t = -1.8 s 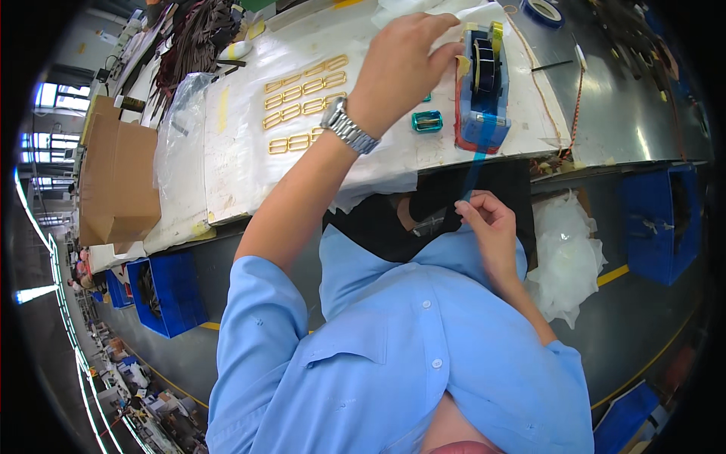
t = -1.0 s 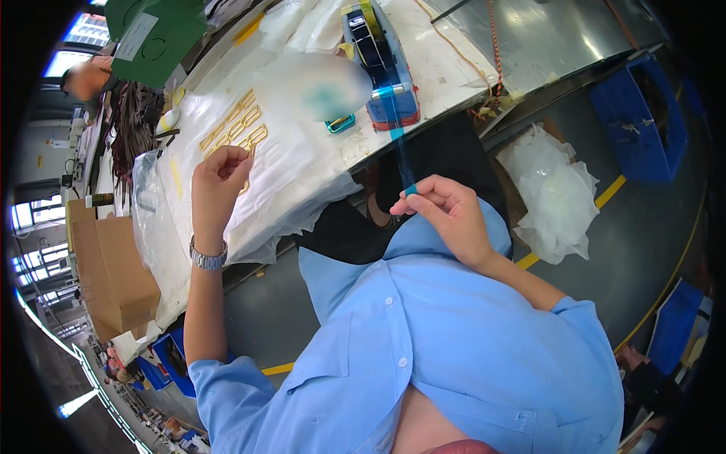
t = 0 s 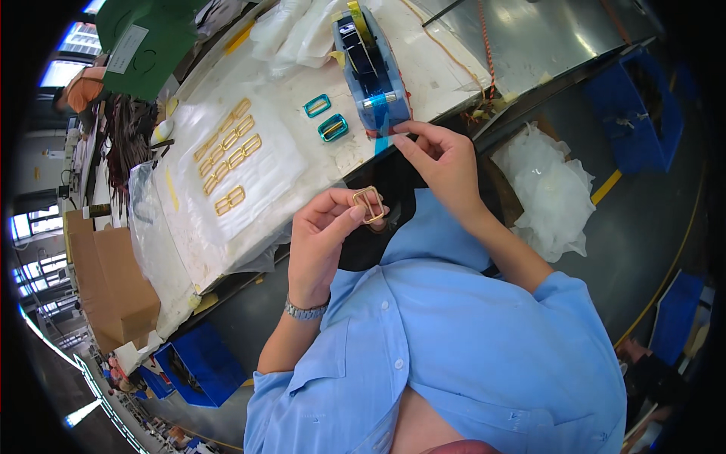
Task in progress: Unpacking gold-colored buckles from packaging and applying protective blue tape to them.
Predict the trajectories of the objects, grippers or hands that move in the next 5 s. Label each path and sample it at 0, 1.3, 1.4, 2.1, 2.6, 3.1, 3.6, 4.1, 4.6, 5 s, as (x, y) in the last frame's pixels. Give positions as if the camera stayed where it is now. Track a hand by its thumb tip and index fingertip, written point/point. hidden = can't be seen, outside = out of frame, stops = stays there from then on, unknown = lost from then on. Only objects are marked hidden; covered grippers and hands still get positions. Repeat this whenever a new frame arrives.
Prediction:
gold metal buckle: (368, 205) (369, 189) (370, 190) (371, 196) (381, 187) (391, 191) (395, 189) (394, 184) stops
strip of blue tape: (382, 142) (396, 155) (395, 155) (399, 162) (397, 161) (394, 159) (390, 156) (388, 152) stops
left hand: (357, 210)/(364, 203) (359, 179)/(370, 175) (360, 177)/(370, 173) (361, 190)/(365, 186) (370, 185)/(373, 186) (383, 189)/(384, 187) (387, 184)/(389, 183) (385, 173)/(388, 176) (384, 170)/(388, 175) (386, 162)/(390, 172)
right hand: (399, 142)/(400, 131) (405, 180)/(400, 174) (403, 182)/(400, 177) (405, 190)/(404, 190) (405, 194)/(402, 199) (402, 200)/(401, 205) (400, 204)/(399, 208) (401, 206)/(393, 206) (407, 205)/(402, 156) (395, 200)/(390, 153)

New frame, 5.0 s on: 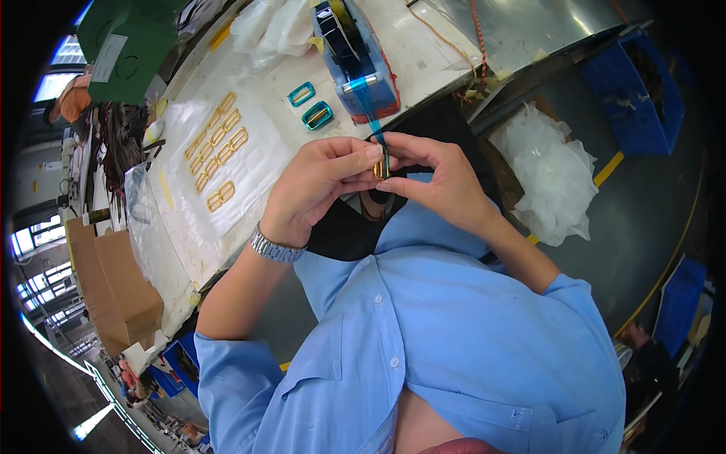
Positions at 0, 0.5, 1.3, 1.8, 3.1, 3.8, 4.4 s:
gold metal buckle: (381, 165) (382, 150) (376, 133) (373, 130) (379, 172) (333, 144) (313, 114)
strip of blue tape: (378, 134) (378, 127) (371, 118) (370, 116) hidden hidden hidden
left hand: (374, 147)/(380, 158) (375, 178)/(370, 163) (373, 129)/(373, 136) (372, 119)/(374, 132) (371, 161)/(368, 179) (337, 162)/(324, 139) (322, 126)/(308, 105)
right hand: (386, 187)/(379, 138) (383, 170)/(376, 143) (390, 131)/(375, 134) (381, 139)/(368, 111) (380, 201)/(372, 158) (365, 194)/(362, 120) (395, 163)/(386, 127)

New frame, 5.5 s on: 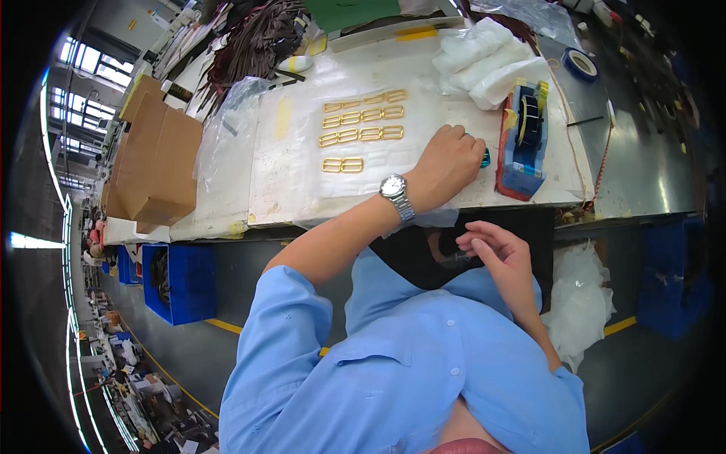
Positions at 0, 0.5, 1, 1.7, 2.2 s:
stack of blue-taped buckles: (483, 158) (469, 133) (469, 139) (436, 165) (404, 191)
left hand: (475, 169)/(477, 154) (464, 144)/(463, 126) (461, 151)/(459, 134) (458, 201)/(459, 179) (417, 199)/(404, 171)
right hand: (477, 241)/(470, 224) (469, 225)/(456, 218) (470, 226)/(456, 220) (468, 158)/(438, 154) (417, 145)/(400, 155)

